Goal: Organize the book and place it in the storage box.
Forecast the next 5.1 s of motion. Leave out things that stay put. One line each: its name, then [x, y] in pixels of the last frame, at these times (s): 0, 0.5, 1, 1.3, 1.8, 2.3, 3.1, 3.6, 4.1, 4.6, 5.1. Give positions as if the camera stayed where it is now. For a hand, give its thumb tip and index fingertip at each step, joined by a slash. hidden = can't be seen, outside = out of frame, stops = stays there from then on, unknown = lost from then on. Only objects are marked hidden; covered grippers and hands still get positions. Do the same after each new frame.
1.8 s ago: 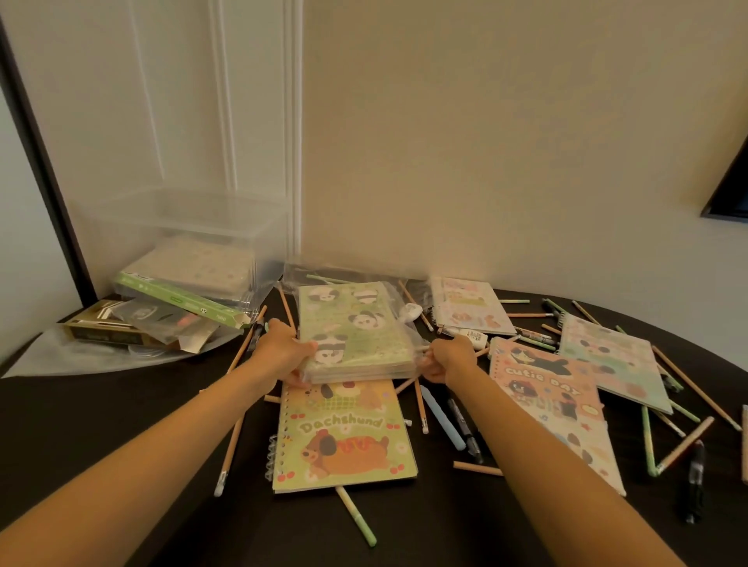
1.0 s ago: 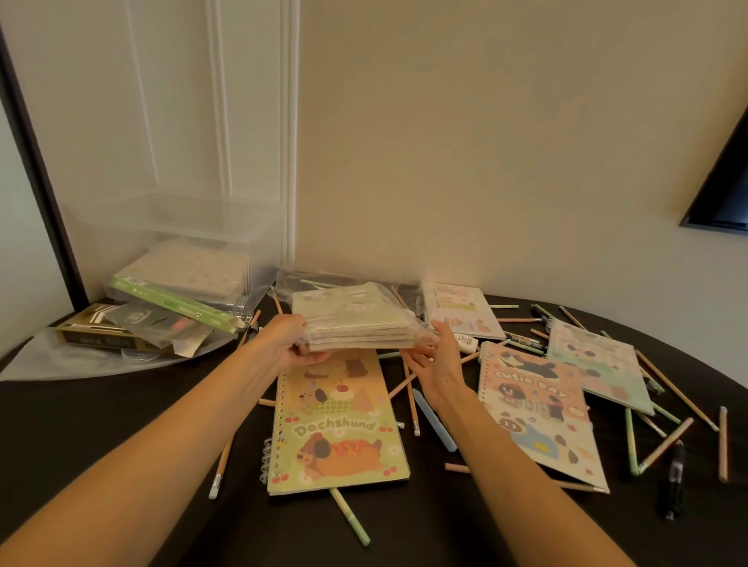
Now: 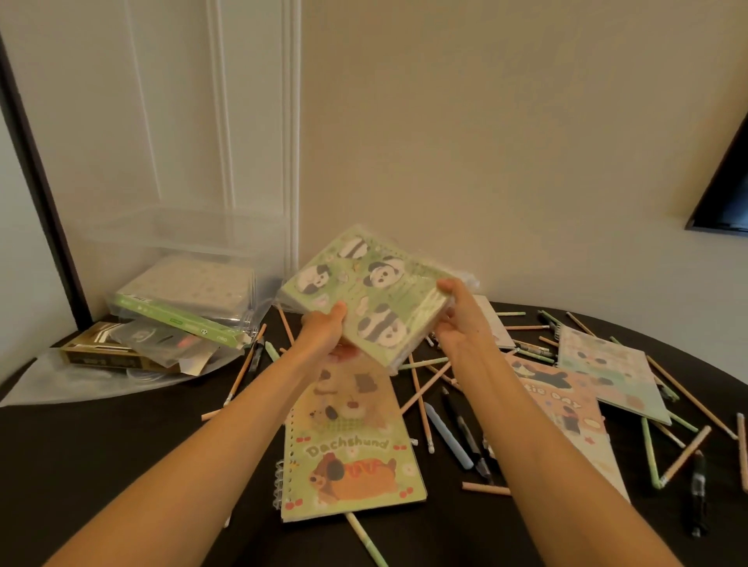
bagged stack of green panda notebooks: [368, 295] [351, 202] [264, 182] [221, 217] [201, 253] [194, 271] [186, 273] stops
clear plastic bag: [347, 294] [347, 294] [347, 294] [347, 294] [347, 294] [347, 294] [347, 294] [347, 294] [347, 294] [359, 296] [428, 345]
left hand: [343, 302]/[346, 314] [328, 217]/[328, 237] [219, 183]/[189, 193] [189, 213]/[176, 234] [184, 225]/[171, 244] [218, 268]/[185, 258] [200, 235]/[204, 232] [326, 233]/[326, 230] [377, 321]/[371, 308] [398, 314]/[383, 307] [398, 364]/[382, 333]
right hand: [425, 289]/[430, 286] [400, 195]/[406, 199] [306, 166]/[311, 175] [262, 188]/[265, 195] [246, 227]/[238, 221] [245, 261]/[247, 252] [259, 235]/[254, 230] [411, 258]/[398, 252] [440, 315]/[449, 321] [431, 317]/[425, 315] [471, 388]/[458, 384]

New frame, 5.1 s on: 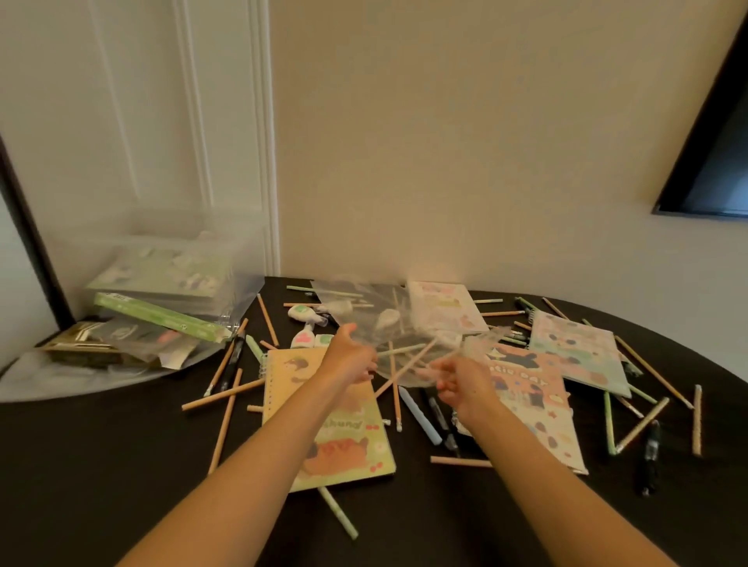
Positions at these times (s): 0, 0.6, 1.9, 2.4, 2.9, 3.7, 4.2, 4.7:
yellow-green dachshund notebook: [327, 415] [329, 407] [392, 289] [461, 307] [436, 301] [401, 334] [401, 351] [413, 335]
clear plastic bag: [392, 330] [403, 384] [403, 384] [422, 371] [399, 302] [320, 320] [322, 304] [330, 305]
left hand: [370, 351]/[356, 323] [292, 397]/[250, 375] [429, 267]/[453, 264] [387, 340]/[367, 337] [338, 290]/[342, 295] [323, 347]/[303, 322] [306, 325]/[312, 311] [332, 321]/[341, 306]
right hand: [442, 371]/[429, 368] [427, 377]/[472, 339] [430, 306]/[431, 293] [492, 327]/[498, 324] [471, 322]/[472, 317] [447, 352]/[450, 335] [453, 355]/[451, 337] [450, 334]/[455, 325]

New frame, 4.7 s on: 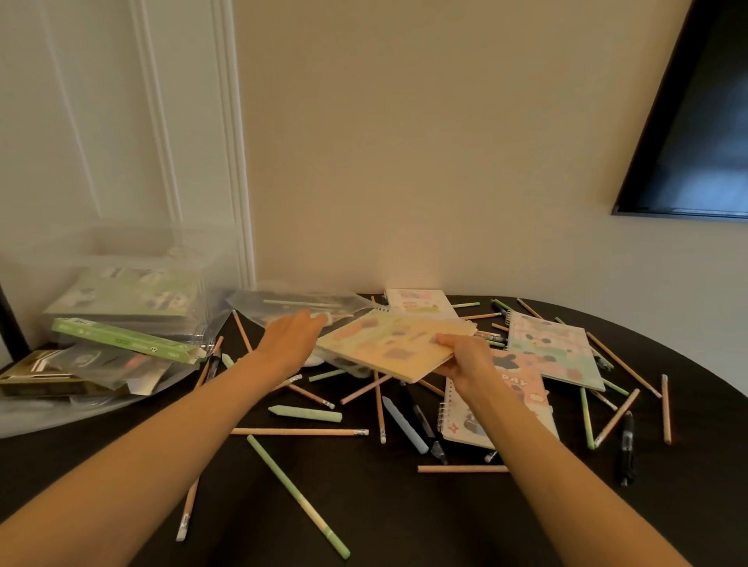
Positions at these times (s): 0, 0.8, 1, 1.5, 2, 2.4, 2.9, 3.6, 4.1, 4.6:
yellow-green dachshund notebook: [395, 343] [363, 307] [356, 301] [316, 315] [299, 320] [287, 338] [289, 345] stops
pink Cutie Day notebook: [505, 400] [505, 400] [505, 400] [505, 400] [505, 400] [505, 400] [505, 400] [524, 371] [450, 318] [375, 332]
clear plastic bag: [310, 318] [369, 327] [362, 337] [342, 352] [334, 352] [311, 357] [316, 369] stops
left hand: [313, 333]/[321, 317] [359, 346]/[366, 338] [333, 301]/[322, 326] [284, 307]/[277, 314] [296, 357]/[295, 347] [278, 362]/[264, 370] [425, 359]/[423, 366] [480, 357]/[462, 329] [395, 300]/[390, 295] [313, 301]/[318, 303]
right hand: [431, 340]/[436, 330] [384, 334]/[378, 325] [377, 335]/[379, 321] [340, 345]/[345, 316] [322, 337]/[322, 321] [355, 363]/[360, 353] [533, 363]/[531, 344] [547, 381]/[556, 362] [466, 333]/[475, 311] [435, 329]/[430, 321]

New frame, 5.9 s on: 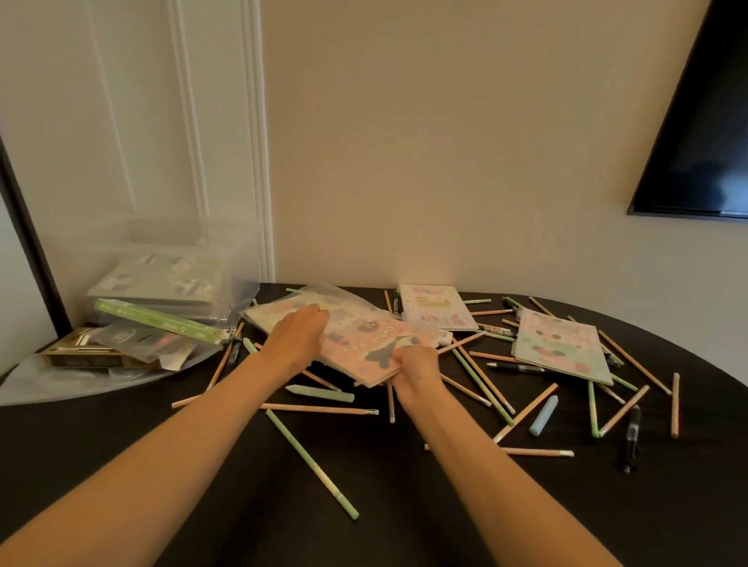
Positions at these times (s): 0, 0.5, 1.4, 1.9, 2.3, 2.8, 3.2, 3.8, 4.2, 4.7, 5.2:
pink Cutie Day notebook: [368, 341] [349, 346] [299, 315] stops
white pastel cartoon notebook: [435, 306] [435, 306] [435, 306] [435, 306] [435, 306] [436, 304] [439, 293] [421, 283] [386, 297] [414, 336] [408, 340]
clear plastic bag: [327, 325] [334, 339] [332, 341] [330, 345] [335, 351] [335, 351] [335, 351] [335, 351] [335, 351] [331, 341] [332, 329]
left hand: [318, 324]/[327, 319] [351, 340]/[352, 318] [337, 320]/[351, 318] [347, 332]/[338, 348] [377, 297]/[386, 300] [409, 308]/[396, 304] [412, 301]/[407, 297] [366, 262]/[375, 264] [339, 303]/[337, 293] [324, 332]/[306, 332] [309, 328]/[310, 317]
right hand: [391, 360]/[404, 341] [373, 371]/[368, 352] [332, 336]/[316, 331] [350, 353]/[340, 351] [444, 314]/[439, 311] [472, 316]/[474, 315] [466, 305]/[480, 296] [454, 287]/[450, 281] [446, 308]/[434, 303] [466, 341]/[463, 330] [462, 344]/[459, 330]

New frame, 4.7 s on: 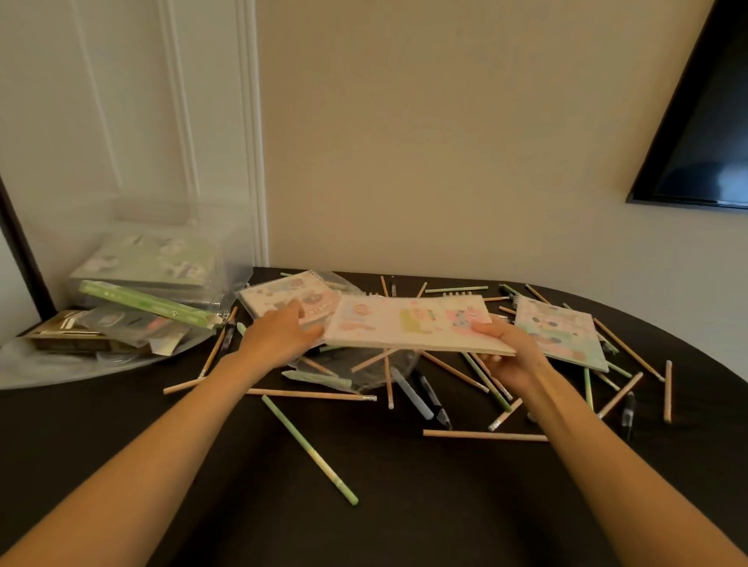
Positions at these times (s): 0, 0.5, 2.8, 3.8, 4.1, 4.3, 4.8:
white pastel cartoon notebook: [414, 323] [408, 326] [299, 298] [290, 302] stops
mint and pink cartoon notebook: [559, 332] [559, 332] [559, 332] [559, 332] [559, 329] [561, 324] [523, 289]
left hand: [322, 318]/[303, 318] [306, 314]/[307, 302] [350, 290]/[361, 288] [506, 316]/[505, 323] [526, 333]/[507, 325] [530, 329]/[512, 320] [462, 270]/[471, 258]
right hand: [467, 328]/[464, 317] [462, 331]/[459, 316] [332, 313]/[324, 316] [586, 346]/[581, 334] [591, 351]/[599, 343] [591, 345]/[607, 330] [542, 303]/[543, 285]

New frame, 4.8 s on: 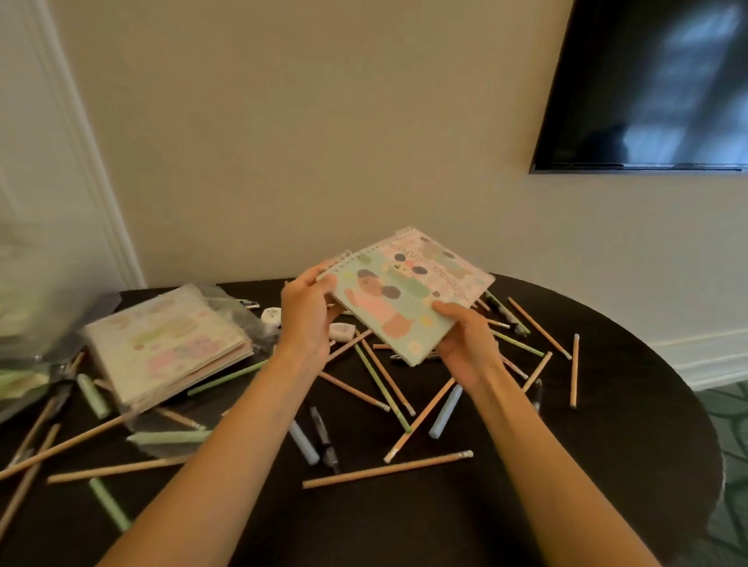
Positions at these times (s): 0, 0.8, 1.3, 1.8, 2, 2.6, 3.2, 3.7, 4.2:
mint and pink cartoon notebook: [406, 291] [256, 347] [297, 396] [252, 362] [218, 366] [172, 345] [141, 327] [137, 321] [148, 329]
clear plastic bag: [187, 368] [187, 368] [199, 348] [182, 344] [182, 348] [199, 352] [201, 357] [197, 354] [207, 361]
left hand: [333, 279]/[341, 263] [129, 339]/[157, 324] [145, 353]/[151, 363] [144, 363]/[156, 357] [153, 355]/[165, 358] [207, 327]/[208, 309] [194, 318]/[214, 309] [202, 317]/[224, 326] [195, 343]/[208, 336]
right hand: [427, 305]/[428, 283] [324, 352]/[329, 324] [354, 385]/[350, 357] [304, 371]/[331, 339] [242, 382]/[274, 350] [227, 372]/[237, 340] [196, 342]/[200, 314] [195, 338]/[196, 314] [215, 355]/[207, 349]

